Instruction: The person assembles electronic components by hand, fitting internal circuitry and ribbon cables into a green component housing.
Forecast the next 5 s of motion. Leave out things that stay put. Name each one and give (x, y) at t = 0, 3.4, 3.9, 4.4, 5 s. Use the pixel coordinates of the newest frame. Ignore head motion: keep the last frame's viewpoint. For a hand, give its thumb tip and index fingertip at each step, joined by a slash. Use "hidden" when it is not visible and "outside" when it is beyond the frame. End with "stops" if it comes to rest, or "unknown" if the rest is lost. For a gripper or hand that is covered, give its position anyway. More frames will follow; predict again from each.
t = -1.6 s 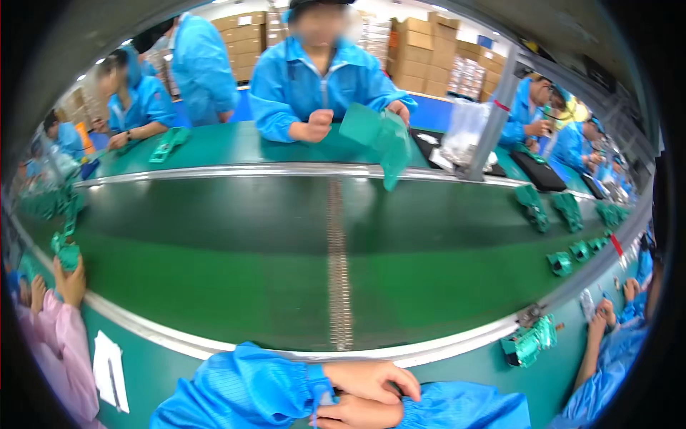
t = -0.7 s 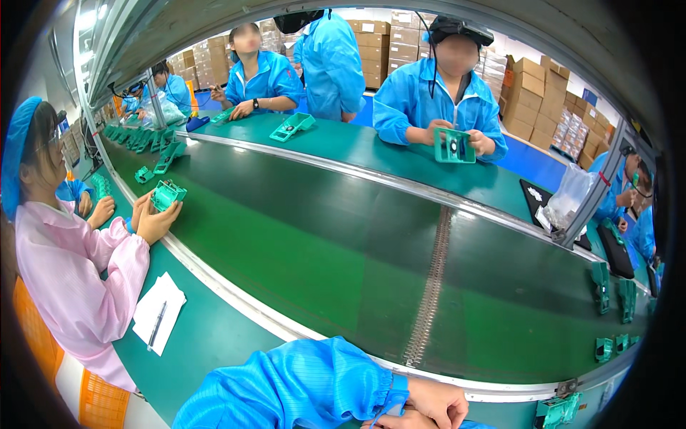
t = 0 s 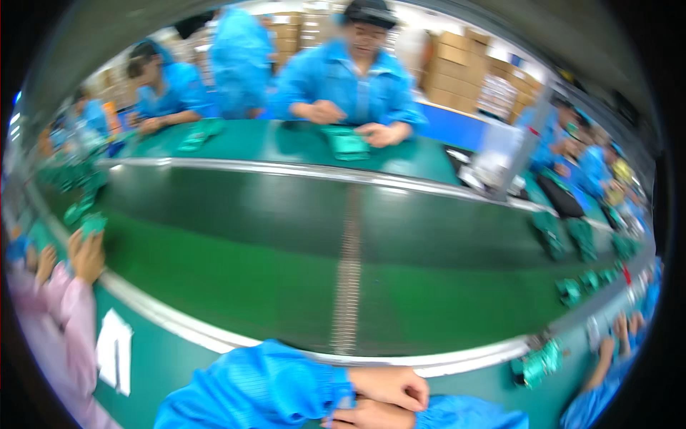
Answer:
left hand: (418, 410)/(422, 407) (400, 402)/(407, 403) (411, 407)/(412, 408) stops

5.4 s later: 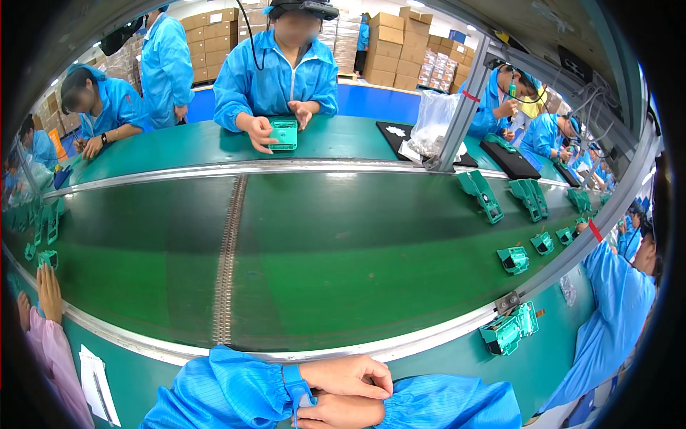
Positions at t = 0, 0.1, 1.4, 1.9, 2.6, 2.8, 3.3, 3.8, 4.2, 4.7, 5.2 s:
green component housing with ribbon cable: (512, 260) (512, 260) (512, 260) (512, 260) (512, 260) (512, 260) (495, 264) (408, 303) (378, 318) (376, 311) (380, 309)

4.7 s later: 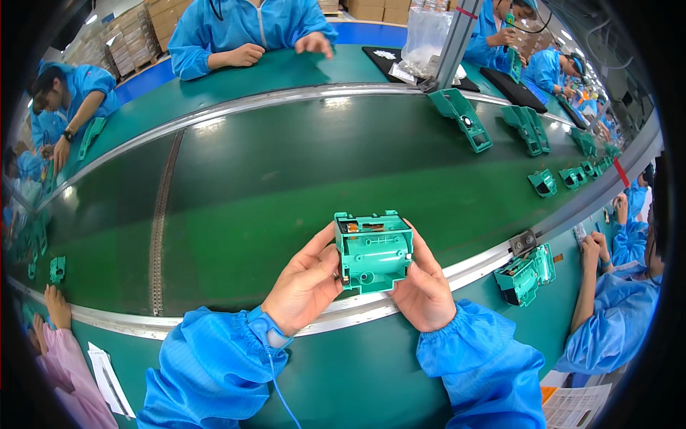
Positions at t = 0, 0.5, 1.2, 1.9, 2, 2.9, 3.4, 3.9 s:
green component housing with ribbon cable: (373, 252) (378, 249) (370, 250) (379, 255) (378, 256) (374, 259) (345, 272) (351, 283)
left hand: (332, 252)/(340, 220) (333, 262)/(338, 214) (340, 280)/(337, 216) (348, 286)/(345, 219) (350, 287)/(346, 220) (362, 300)/(349, 222) (292, 240)/(354, 249) (298, 242)/(359, 255)
right hand: (408, 265)/(399, 221) (410, 264)/(401, 220) (408, 267)/(402, 220) (415, 258)/(412, 222) (416, 258)/(414, 223) (404, 276)/(394, 243) (364, 326)/(406, 250) (355, 329)/(396, 256)

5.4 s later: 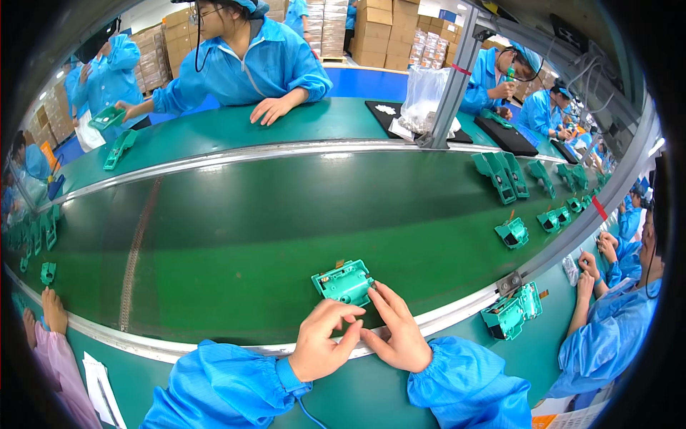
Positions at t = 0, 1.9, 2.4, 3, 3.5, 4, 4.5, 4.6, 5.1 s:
green component housing with ribbon cable: (344, 284) (276, 292) stops
left hand: (358, 325)/(360, 311) (400, 344)/(398, 338) (400, 357)/(388, 353) (394, 354)/(385, 353) (394, 354)/(386, 353) (398, 349)/(389, 348) (401, 351)/(385, 351) (402, 352)/(386, 351) (388, 360)/(379, 360)
right hand: (363, 334)/(374, 289) (391, 332)/(394, 327) (383, 343)/(388, 343) (381, 351)/(388, 346) (382, 348)/(392, 346) (389, 346)/(388, 343) (387, 344)/(387, 341) (388, 344)/(388, 340) (371, 356)/(384, 351)

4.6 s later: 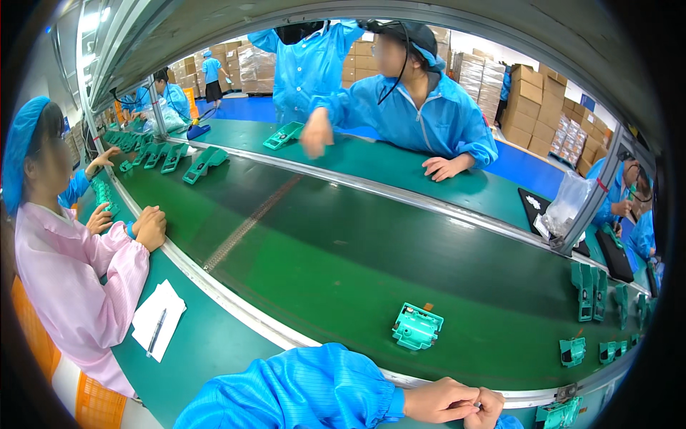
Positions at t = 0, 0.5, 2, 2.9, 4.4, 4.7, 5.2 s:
green component housing with ribbon cable: (572, 351) (572, 351) (575, 349) (512, 377) (507, 375) (508, 376) (506, 381)
left hand: (473, 412)/(461, 408) (459, 415)/(453, 412) (468, 410)/(466, 409) (472, 387)/(487, 357) (473, 391)/(484, 353) (472, 395)/(487, 355) (473, 399)/(492, 351)
right hand: (463, 403)/(463, 401) (445, 408)/(455, 408) (575, 366)/(577, 363) (475, 412)/(522, 367) (510, 392)/(502, 373) (511, 394)/(506, 373) (509, 400)/(508, 379)

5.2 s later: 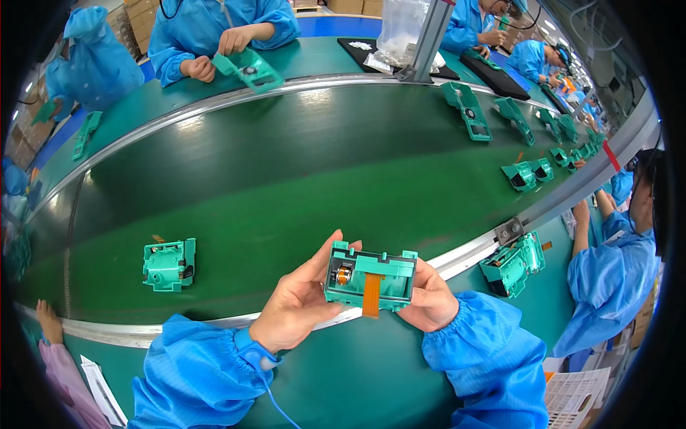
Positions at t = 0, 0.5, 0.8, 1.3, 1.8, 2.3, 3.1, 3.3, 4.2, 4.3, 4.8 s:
green component housing with ribbon cable: (370, 279) (356, 275) (349, 277) (347, 269) (310, 230) (307, 229) (292, 237) stops
left hand: (348, 312)/(339, 233) (340, 296)/(342, 243) (296, 269)/(346, 258) (332, 286)/(337, 240) (341, 253)/(304, 206) (341, 251)/(298, 203) (390, 327)/(402, 307) (387, 318)/(397, 302) (398, 315)/(408, 298) stops
right hand: (409, 291)/(390, 261) (372, 324)/(390, 272) (361, 333)/(401, 255) (366, 320)/(396, 253) (384, 306)/(388, 266) (384, 305)/(385, 276) (385, 304)/(379, 294) (380, 307)/(377, 295) (391, 300)/(389, 290) stops

